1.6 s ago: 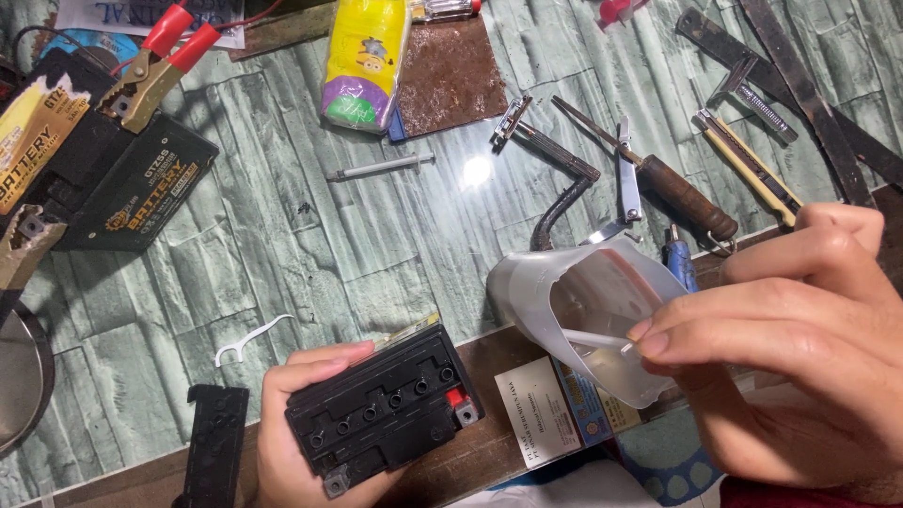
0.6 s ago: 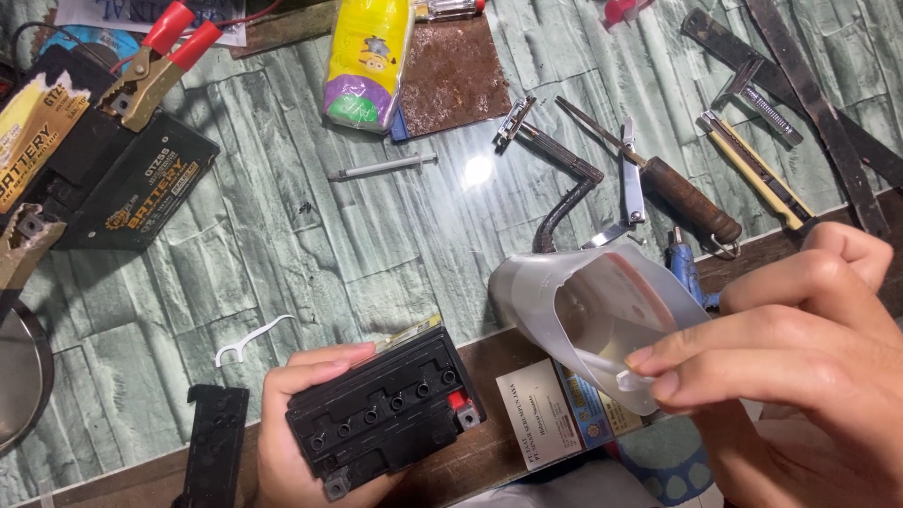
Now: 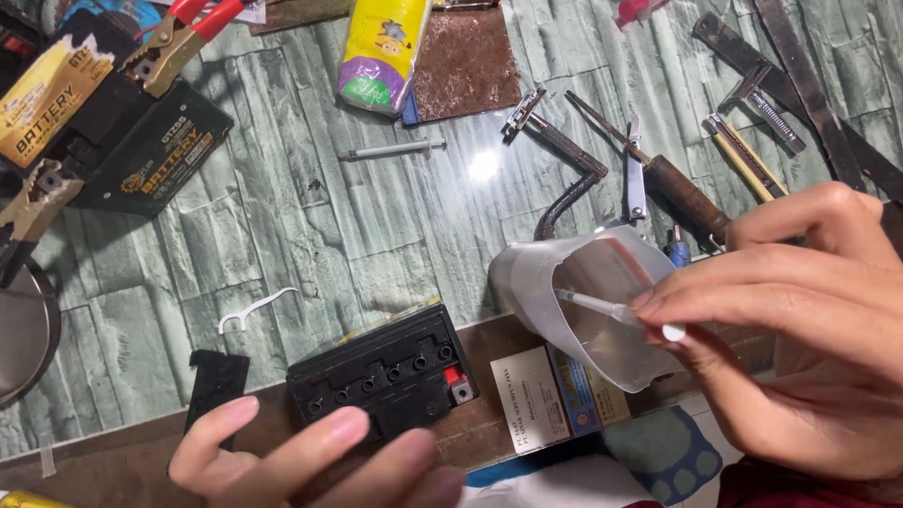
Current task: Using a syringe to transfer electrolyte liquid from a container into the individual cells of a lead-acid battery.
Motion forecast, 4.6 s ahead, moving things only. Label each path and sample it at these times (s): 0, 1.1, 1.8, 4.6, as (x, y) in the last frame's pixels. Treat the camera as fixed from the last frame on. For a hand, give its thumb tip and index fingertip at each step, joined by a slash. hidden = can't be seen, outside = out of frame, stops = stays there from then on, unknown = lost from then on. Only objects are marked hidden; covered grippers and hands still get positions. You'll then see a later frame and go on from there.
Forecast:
syringe with white plunger and needle: (615, 310) (625, 321) (638, 327) (742, 176)
left hand: (418, 478)/(428, 452) (610, 471)/(624, 350) outside/(630, 385) (348, 434)/(287, 368)
right hand: (655, 311)/(645, 306) (654, 324)/(645, 319) (721, 364)/(705, 347) (744, 194)/(750, 187)

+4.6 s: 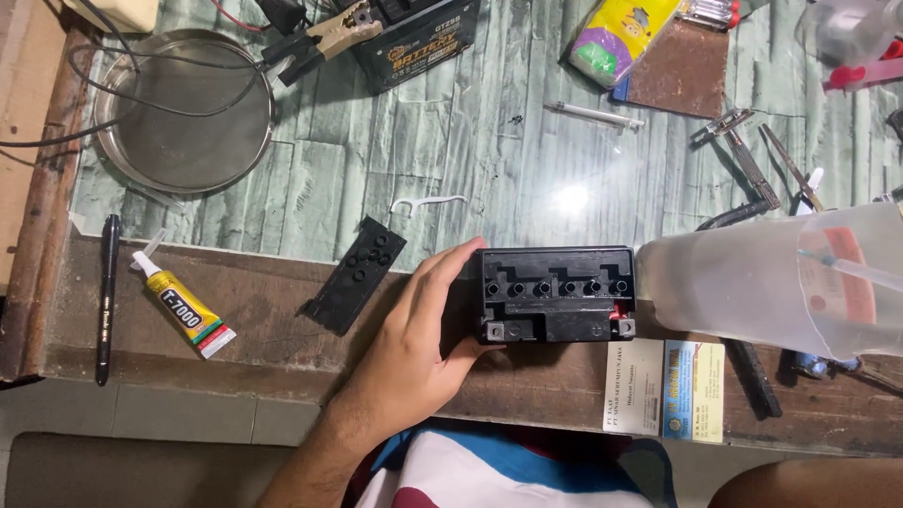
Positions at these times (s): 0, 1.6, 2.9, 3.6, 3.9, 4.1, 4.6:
syringe with white plunger and needle: (872, 275) (782, 374) (674, 349) (658, 346) (658, 349) (653, 345) (653, 341)
black battery with six open cells: (556, 295) (555, 333) stops
left hand: (486, 331)/(477, 244) (471, 360)/(482, 278) (488, 360)/(486, 277) (475, 359)/(486, 278) (483, 360)/(486, 279) stops
right hand: (868, 293)/(876, 288) (745, 375)/(857, 411) (844, 389)/(860, 410) (812, 335)/(819, 377) (747, 361)/(817, 389) (771, 367)/(840, 393) (769, 408)/(838, 405)

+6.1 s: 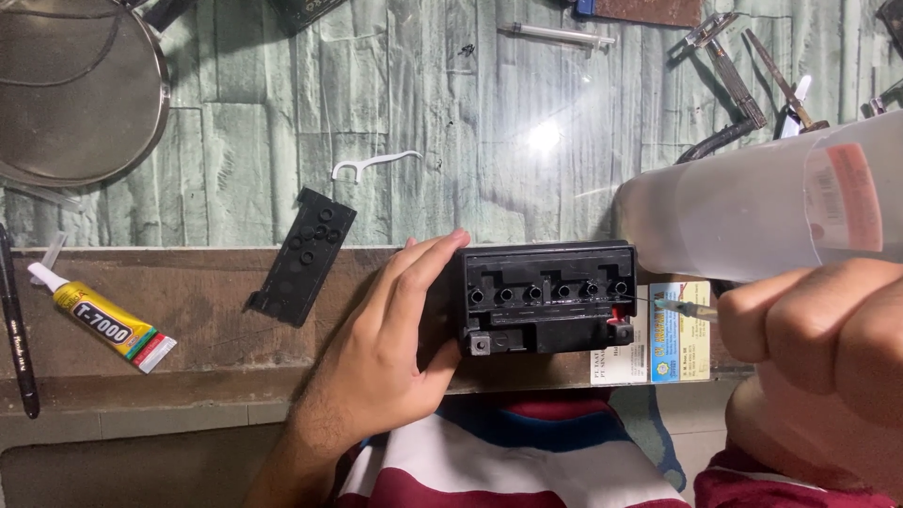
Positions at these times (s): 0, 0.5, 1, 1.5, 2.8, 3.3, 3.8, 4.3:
syringe with white plunger and needle: (704, 312) (670, 313) (644, 308) (641, 308) (741, 284) (773, 263) (821, 231) outside
black battery with six open cells: (547, 298) (547, 298) (548, 299) (547, 298) (554, 310) (562, 286) (584, 229) (582, 220)
left hand: (450, 333)/(458, 239) (453, 334)/(459, 240) (446, 335)/(458, 240) (447, 335)/(458, 239) (471, 385)/(330, 295) (502, 326)/(465, 230) (531, 278)/(486, 181) (539, 269)/(492, 166)
right hand: (831, 389)/(898, 370) (875, 379)/(901, 368) (848, 376)/(870, 373) (775, 359)/(854, 353) (828, 166)/(836, 283) unknown

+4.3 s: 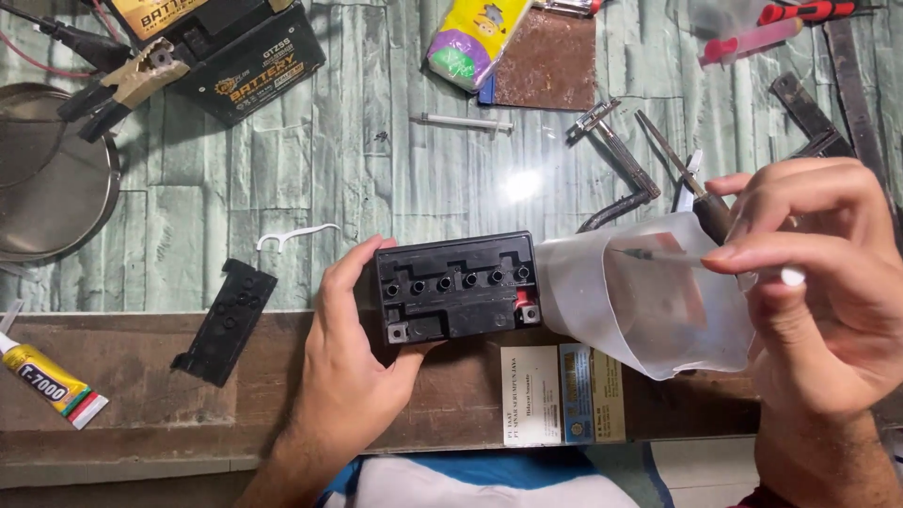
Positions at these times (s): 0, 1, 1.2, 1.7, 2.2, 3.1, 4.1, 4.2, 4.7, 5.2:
syringe with white plunger and needle: (694, 261) (700, 270) (696, 269) (700, 272) (700, 277) (757, 278) (736, 298) (725, 292) (703, 295) (707, 283)
left hand: (432, 330)/(374, 240) (691, 271)/(650, 253) (691, 272)/(651, 244) (756, 275)/(674, 264) (690, 286)/(638, 258) (696, 311)/(721, 245) (417, 426)/(234, 367) (486, 448)/(325, 362) outside outside
right hand: (779, 280)/(715, 258) (734, 273)/(716, 251) (730, 276)/(714, 252) (729, 276)/(705, 253) (733, 289)/(713, 276) (785, 287)/(749, 267) (804, 311)/(762, 281) (793, 306)/(757, 279) (756, 304)/(729, 282) (766, 280)/(743, 274)

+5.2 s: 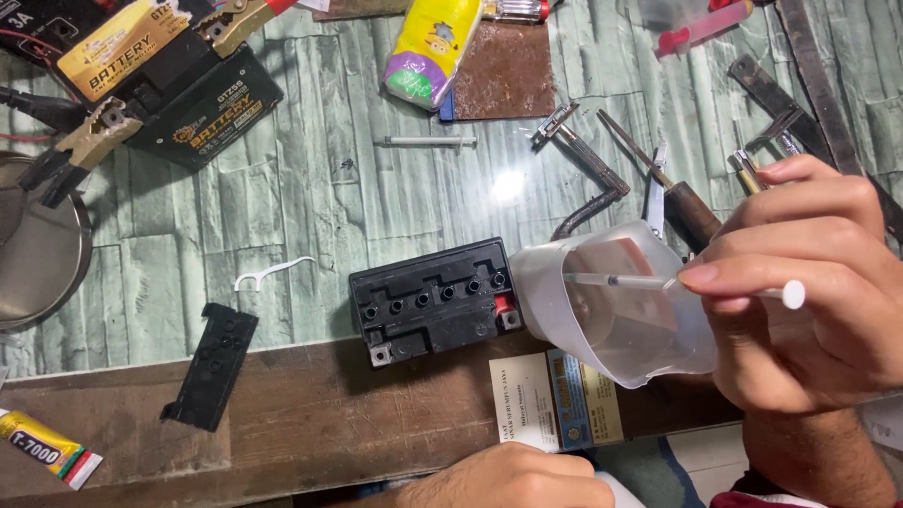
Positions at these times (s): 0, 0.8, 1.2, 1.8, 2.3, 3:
syringe with white plunger and needle: (666, 284) (655, 293) (664, 300) (629, 295) (626, 293) (667, 310)
left hand: outside (597, 431)/(622, 360) (627, 433)/(666, 328) (636, 451)/(658, 335) (621, 457)/(665, 336) (609, 456)/(659, 328)
right hand: (720, 277)/(700, 271) (699, 296)/(679, 265) (698, 302)/(674, 267) (693, 310)/(676, 295) (705, 306)/(680, 308) (776, 332)/(728, 333)

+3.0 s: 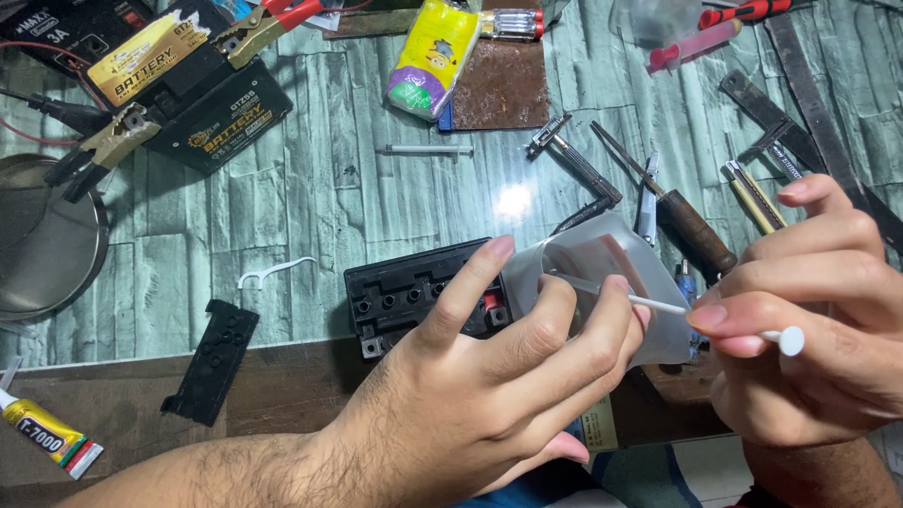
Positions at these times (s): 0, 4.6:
syringe with white plunger and needle: (638, 301) (506, 439)
black battery with six open cells: (419, 294) (427, 395)
left hand: (586, 450)/(628, 315) (400, 450)/(395, 349)
right hand: (738, 317)/(697, 322) outside

